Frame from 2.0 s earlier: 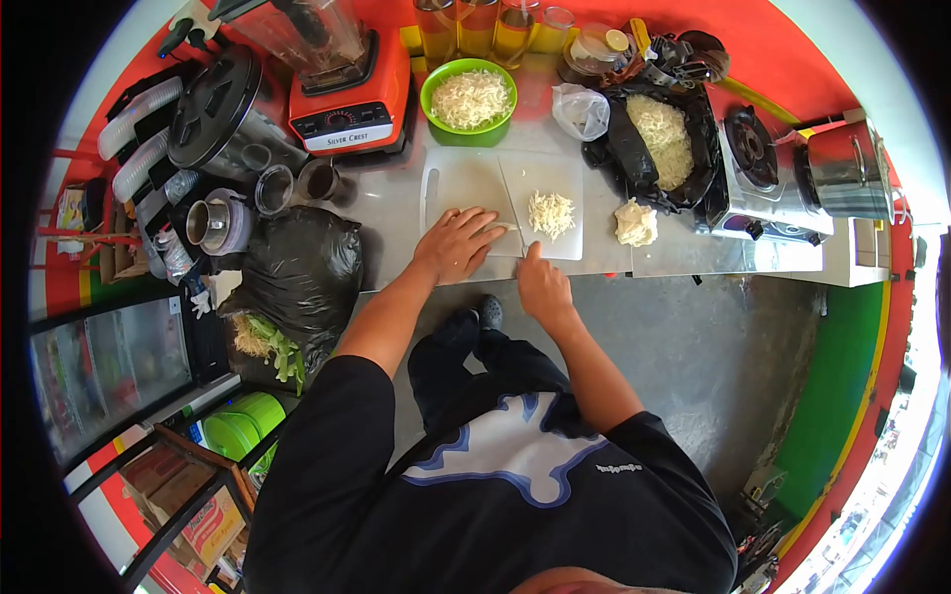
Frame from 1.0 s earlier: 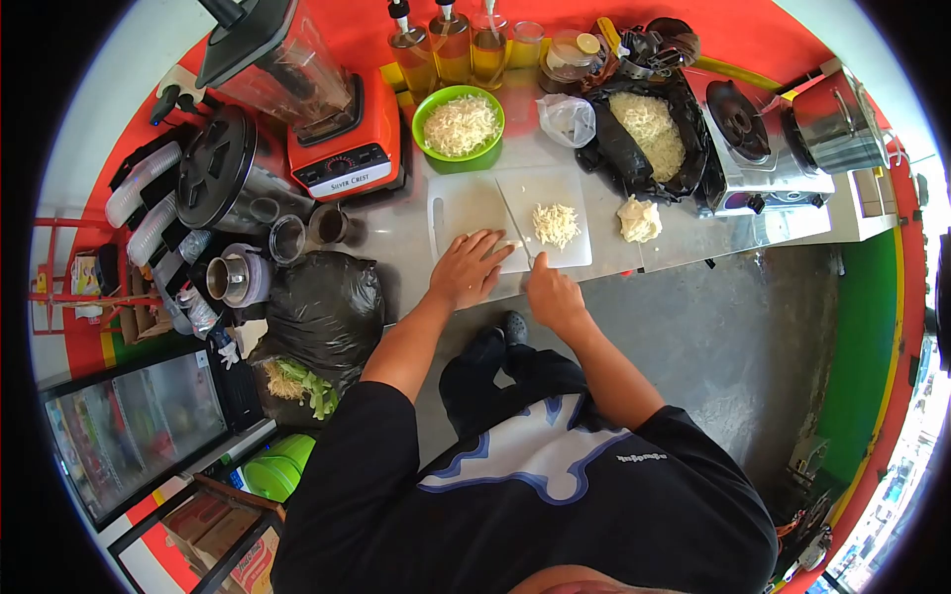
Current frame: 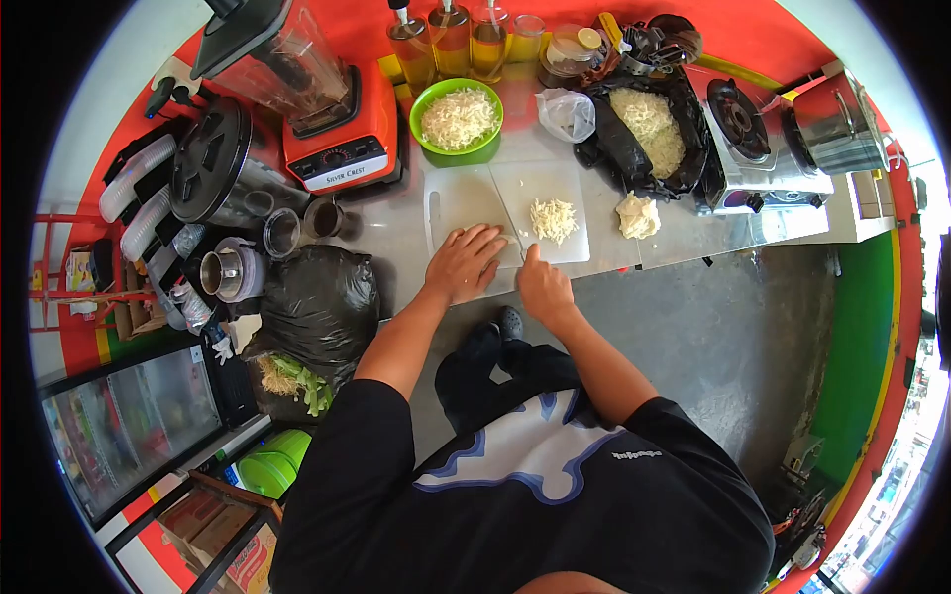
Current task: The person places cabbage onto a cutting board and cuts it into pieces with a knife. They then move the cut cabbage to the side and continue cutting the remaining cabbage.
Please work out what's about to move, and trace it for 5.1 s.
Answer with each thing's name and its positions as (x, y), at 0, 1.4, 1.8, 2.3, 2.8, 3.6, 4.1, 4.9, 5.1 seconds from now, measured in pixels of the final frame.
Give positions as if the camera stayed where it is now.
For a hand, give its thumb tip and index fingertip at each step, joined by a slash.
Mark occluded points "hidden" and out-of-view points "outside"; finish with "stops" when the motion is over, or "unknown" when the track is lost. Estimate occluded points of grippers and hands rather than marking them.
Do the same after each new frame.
pale cabbage strip: (504, 238) hidden hidden (497, 236) (499, 237) hidden hidden (458, 242) (458, 243)
left hand: (491, 260)/(502, 237) (492, 260)/(500, 239) (493, 259)/(498, 239) (490, 260)/(497, 239) (491, 259)/(497, 239) (493, 261)/(503, 240) (504, 239)/(508, 228) (498, 240)/(500, 231) (497, 241)/(496, 230)

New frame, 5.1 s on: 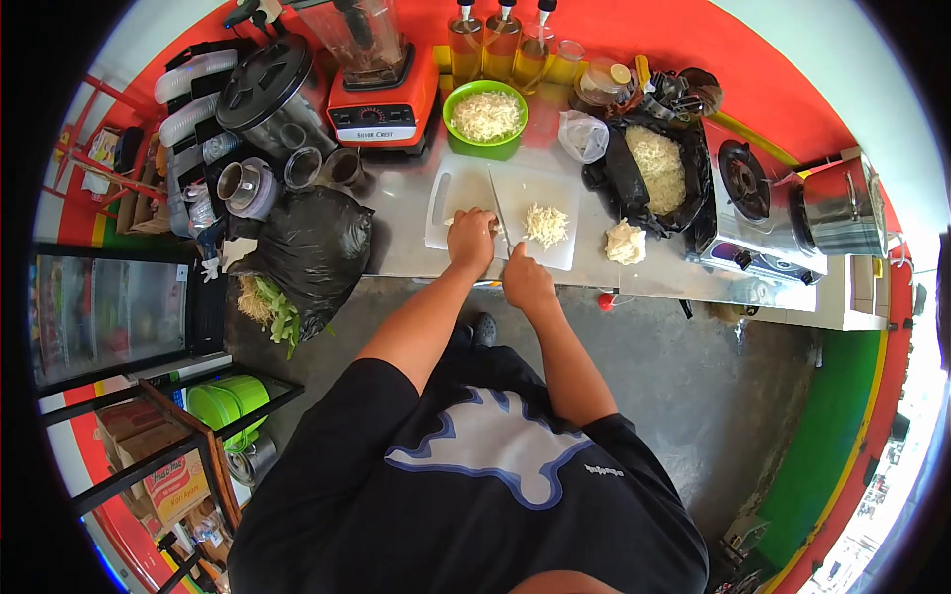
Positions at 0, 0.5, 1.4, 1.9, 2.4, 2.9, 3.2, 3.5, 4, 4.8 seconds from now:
pale cabbage strip: (455, 221) (487, 226) (479, 233) (456, 224) (456, 226) (477, 233) (490, 228) stops
left hand: (490, 229)/(492, 219) (493, 229)/(491, 221) (491, 230)/(490, 228) (491, 233)/(493, 228) (482, 239)/(482, 235) (473, 236)/(473, 224) (482, 234)/(483, 215) (476, 244)/(487, 225) stops
right hand: (513, 261)/(522, 251) (509, 270)/(518, 257) (510, 269)/(517, 258) (506, 267)/(514, 260) (503, 265)/(515, 256) (512, 275)/(523, 264) (521, 271)/(533, 264) (515, 279)/(524, 268) (513, 282)/(523, 256) (508, 273)/(516, 259)

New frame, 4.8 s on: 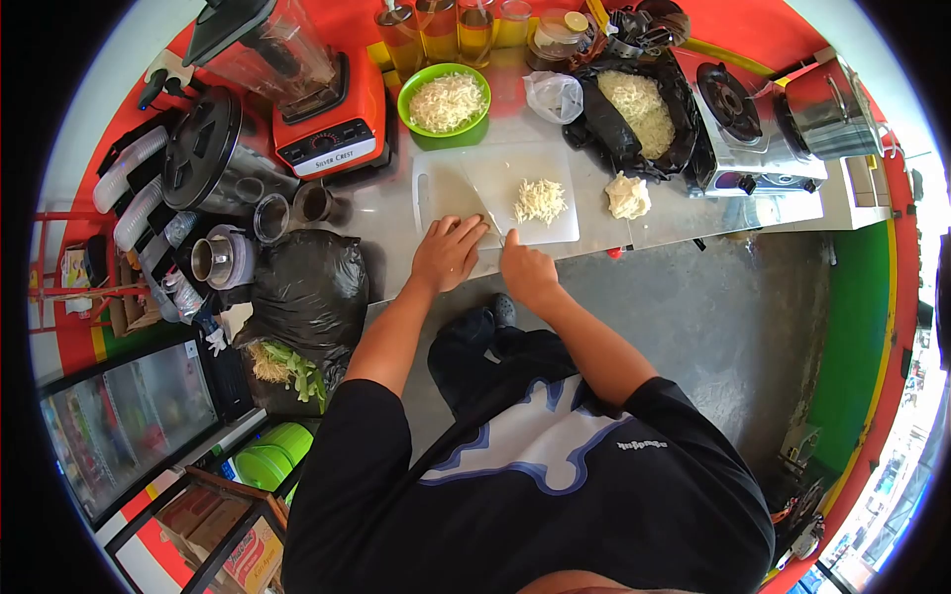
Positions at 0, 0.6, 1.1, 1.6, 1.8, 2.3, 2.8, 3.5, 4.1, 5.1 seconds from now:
kitchen knife: (489, 214) (487, 207) (488, 212) (486, 213) (477, 198) (478, 201) (477, 205) (479, 217) (468, 201) (465, 202)
pale cabbage strip: (484, 221) (486, 223) (484, 224) (483, 224) (483, 222) (481, 224) (474, 223) (469, 225) (464, 226) (459, 226)
left hand: (472, 244)/(484, 223) (473, 243)/(485, 222) (466, 245)/(484, 221) (465, 245)/(483, 222) (464, 246)/(481, 221) (465, 244)/(479, 219) (462, 241)/(474, 221) (460, 229)/(461, 219) stops
right hand: (517, 261)/(521, 244) (517, 258)/(522, 240) (518, 263)/(521, 251) (517, 270)/(522, 245) (513, 253)/(518, 227) (513, 253)/(516, 229) (510, 263)/(514, 241) (499, 262)/(506, 241) (497, 255)/(503, 236) (488, 258)/(495, 244)

